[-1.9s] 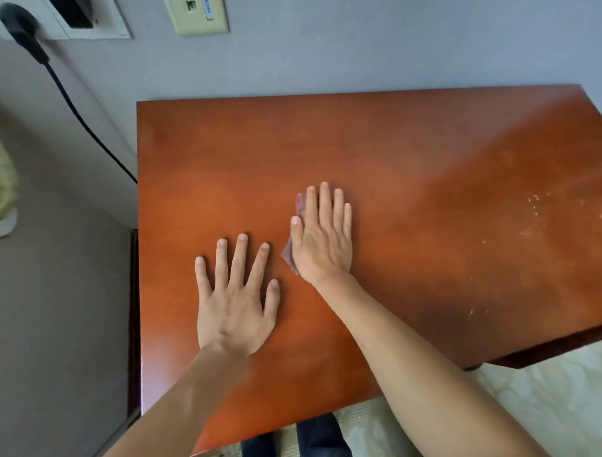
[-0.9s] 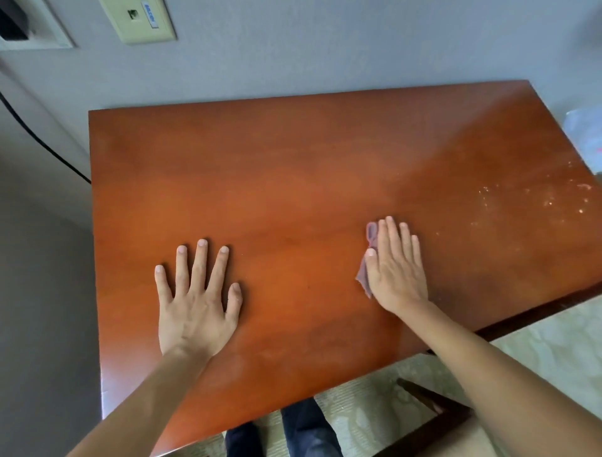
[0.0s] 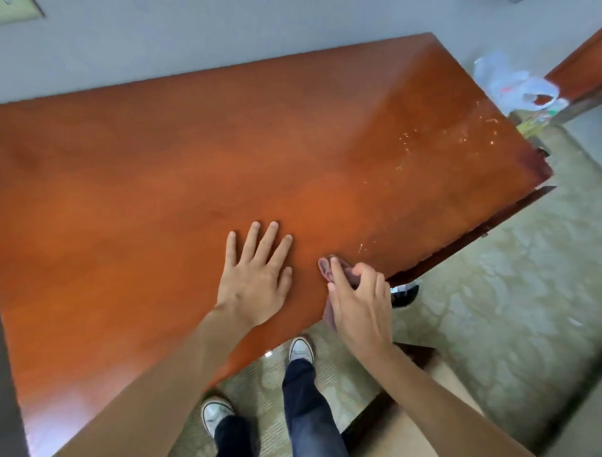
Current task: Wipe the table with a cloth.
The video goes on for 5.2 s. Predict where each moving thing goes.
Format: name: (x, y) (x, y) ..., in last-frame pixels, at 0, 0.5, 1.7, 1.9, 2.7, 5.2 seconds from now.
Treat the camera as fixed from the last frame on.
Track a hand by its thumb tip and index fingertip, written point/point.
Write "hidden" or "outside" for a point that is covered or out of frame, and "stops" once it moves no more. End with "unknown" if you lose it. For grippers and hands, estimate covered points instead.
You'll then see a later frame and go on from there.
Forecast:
small mauve cloth: (335, 281) (338, 239) (286, 281) (309, 295) (368, 150) (264, 308)
left hand: (287, 266)/(284, 235) (293, 263)/(288, 230) (274, 254)/(279, 231) (267, 254)/(275, 232) (299, 205)/(287, 178) (260, 213)/(273, 194)
right hand: (335, 284)/(339, 258) (342, 245)/(339, 228) (287, 303)/(276, 296) (320, 312)/(307, 288) (365, 150)/(363, 156) (250, 312)/(234, 305)

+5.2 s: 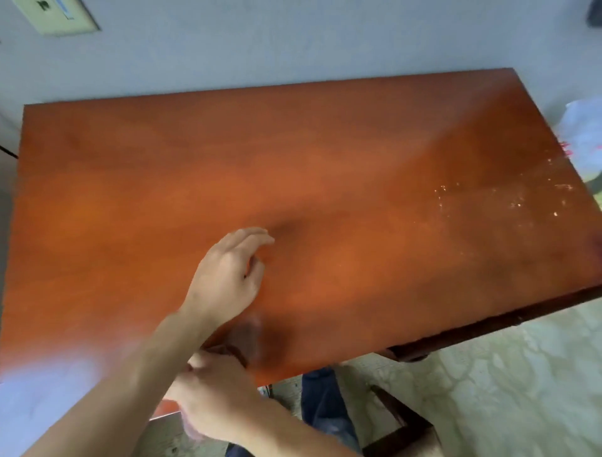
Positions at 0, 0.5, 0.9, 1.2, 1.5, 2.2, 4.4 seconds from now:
small mauve cloth: (218, 363) (374, 252) (527, 288) (496, 250) (478, 233) (457, 211) (522, 224)
left hand: (247, 256)/(265, 238) (351, 261)/(352, 233) (395, 256)/(393, 231) (429, 257)/(427, 225) (396, 236)/(400, 227) (401, 244)/(391, 212) (491, 242)/(491, 218)
right hand: (204, 364)/(189, 353) (375, 266)/(369, 252) (533, 291)/(528, 290) (509, 258)/(496, 259) (474, 242)/(473, 238) (458, 223)/(454, 208) (531, 235)/(519, 224)

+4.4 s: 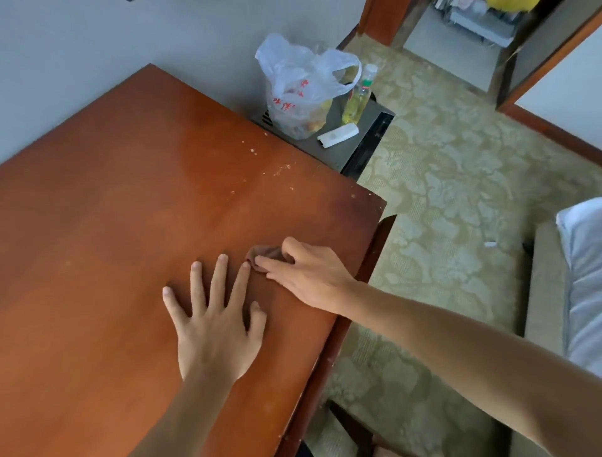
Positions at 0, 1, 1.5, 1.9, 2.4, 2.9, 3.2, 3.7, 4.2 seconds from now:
small mauve cloth: (266, 256) (301, 161) (185, 239) (301, 122) (237, 120) outside (90, 227) outside (88, 129)
left hand: (252, 304)/(239, 267) (246, 304)/(233, 268) (245, 306)/(230, 276) (249, 306)/(234, 270) (251, 309)/(235, 272) (129, 380)/(147, 380) outside outside outside
right hand: (279, 267)/(267, 254) (298, 170)/(288, 159) (202, 252)/(195, 246) (301, 126)/(296, 121) (234, 124)/(231, 120) (1, 336)/(1, 330) (92, 243)/(94, 234) outside (91, 145)/(83, 138)

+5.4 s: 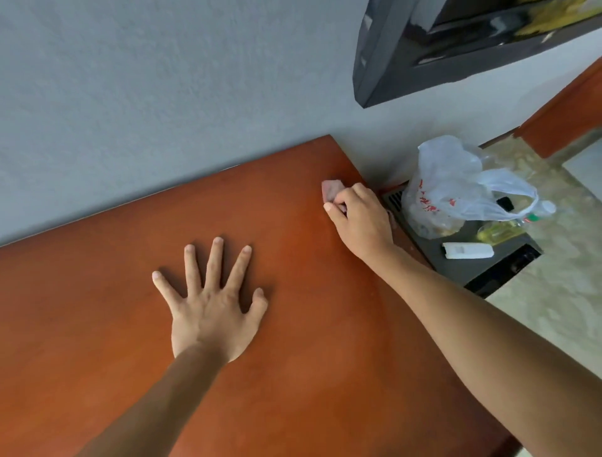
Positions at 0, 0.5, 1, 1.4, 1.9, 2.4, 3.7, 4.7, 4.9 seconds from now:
small mauve cloth: (336, 193) (450, 350) (453, 304) (423, 273) (535, 391) (361, 350) outside outside outside
left hand: (259, 287)/(243, 246) (258, 286)/(240, 247) (256, 285)/(241, 249) (254, 286)/(238, 248) (254, 287)/(239, 247) (254, 289)/(240, 251) outside outside outside
right hand: (332, 204)/(340, 210) (450, 364)/(450, 343) (454, 299)/(447, 298) (423, 268)/(414, 261) (534, 387)/(516, 369) (364, 338)/(355, 327) outside outside outside

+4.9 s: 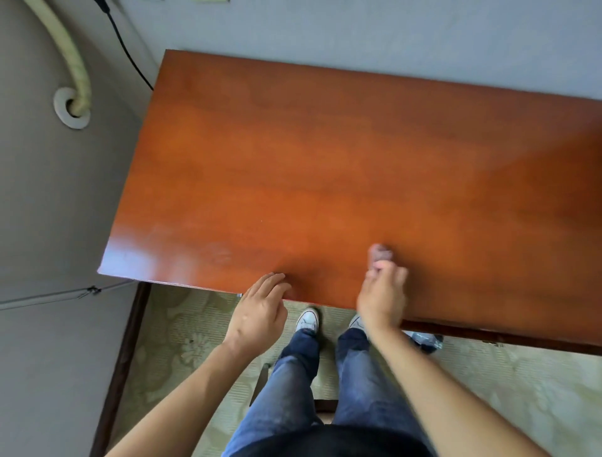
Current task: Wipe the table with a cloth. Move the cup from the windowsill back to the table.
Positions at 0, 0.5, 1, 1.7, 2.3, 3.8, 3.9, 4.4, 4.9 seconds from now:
small mauve cloth: (380, 257) (336, 245) (231, 233) (180, 281) (22, 283) outside stops
clear holder with green tea packets: hidden hidden hidden outside outside outside outside outside (109, 89)
left hand: (275, 304)/(285, 290) (235, 316)/(239, 292) (187, 287)/(194, 252) (138, 286)/(140, 285) outside outside outside outside (60, 159)/(31, 65)
right hand: (370, 273)/(373, 269) (343, 242)/(339, 242) (235, 257)/(226, 251) (153, 297)/(149, 284) outside outside outside outside (108, 118)/(80, 57)

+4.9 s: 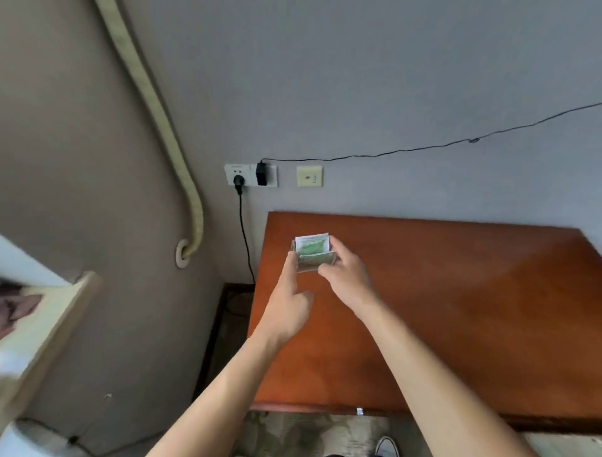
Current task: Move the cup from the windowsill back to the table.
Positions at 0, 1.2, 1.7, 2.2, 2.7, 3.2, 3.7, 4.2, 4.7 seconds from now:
clear holder with green tea packets: (313, 253) (555, 285) (574, 258) (560, 252) (571, 245) (566, 244) (566, 244) hidden hidden
left hand: (304, 300)/(314, 250) (554, 309)/(575, 267) (591, 263)/(591, 241) (587, 257)/(577, 236) (588, 253)/(576, 230) (560, 251)/(532, 226) (410, 293)/(370, 263) (248, 447)/(164, 452) outside
right hand: (325, 271)/(316, 240) (589, 299)/(584, 291) outside (598, 247)/(592, 245) outside (561, 248)/(559, 234) (415, 292)/(407, 268) (279, 411)/(247, 366) outside/(116, 423)

